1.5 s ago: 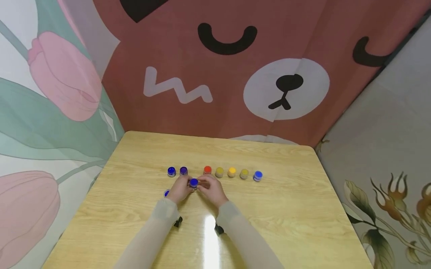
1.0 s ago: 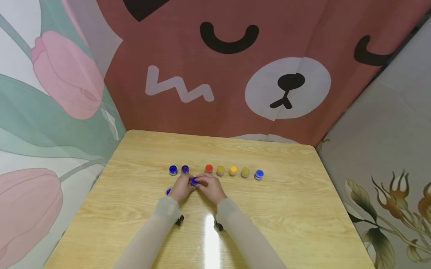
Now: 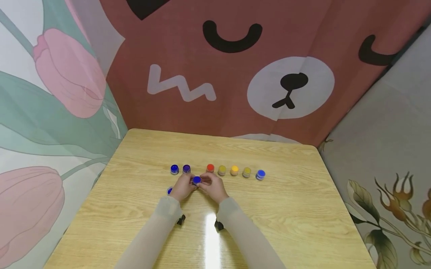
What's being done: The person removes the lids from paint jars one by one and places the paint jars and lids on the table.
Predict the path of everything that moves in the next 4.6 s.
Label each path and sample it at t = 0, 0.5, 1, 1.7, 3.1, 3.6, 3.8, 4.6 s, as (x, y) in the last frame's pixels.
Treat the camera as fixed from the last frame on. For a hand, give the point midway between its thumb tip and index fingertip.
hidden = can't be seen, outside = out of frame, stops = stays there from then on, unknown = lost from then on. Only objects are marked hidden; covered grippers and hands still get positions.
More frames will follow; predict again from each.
blue paint jar lid: (197, 179) (197, 180) (197, 179) (197, 180) (196, 179) (195, 178) (198, 177) (205, 190)
right hand: (200, 181) (200, 181) (200, 181) (200, 180) (198, 182) (198, 180) (200, 179) (207, 186)

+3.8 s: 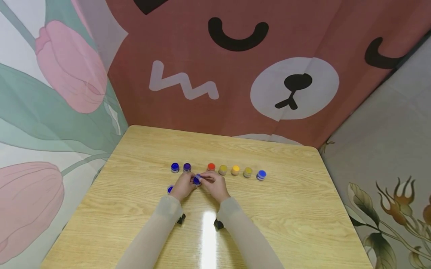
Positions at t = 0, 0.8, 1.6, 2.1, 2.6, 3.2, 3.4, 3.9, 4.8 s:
blue paint jar: (196, 181) (197, 175) (198, 169) stops
blue paint jar lid: (199, 176) (206, 189) (197, 193) stops
red paint jar: (211, 169) (211, 169) (211, 169) (211, 169) (211, 169) (211, 169) (211, 169) (211, 170) (211, 180)
red paint jar lid: (211, 166) (211, 166) (211, 166) (211, 166) (211, 166) (211, 166) (211, 166) (211, 167) (211, 177)
left hand: (199, 183) (198, 176) (198, 176) (197, 177) (199, 178) (207, 168) (208, 170) (208, 171) (210, 177)
right hand: (201, 178) (208, 185) (200, 191) (199, 191) (212, 182) (218, 175) (218, 175) (216, 174) (216, 182)

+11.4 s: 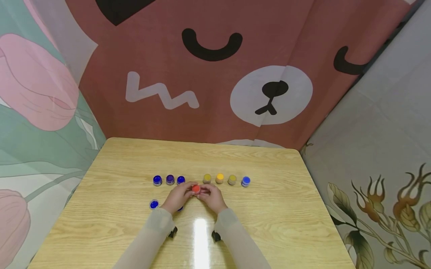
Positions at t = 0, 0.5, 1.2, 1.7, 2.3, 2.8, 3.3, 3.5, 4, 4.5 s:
red paint jar: (196, 191) (196, 190) (197, 190) (197, 190) (196, 188) (195, 184) (193, 181) stops
red paint jar lid: (196, 188) (196, 188) (196, 187) (194, 186) (188, 194) (191, 202) (195, 209) stops
left hand: (198, 188) (196, 187) (200, 189) (199, 187) (192, 196) (194, 208) stops

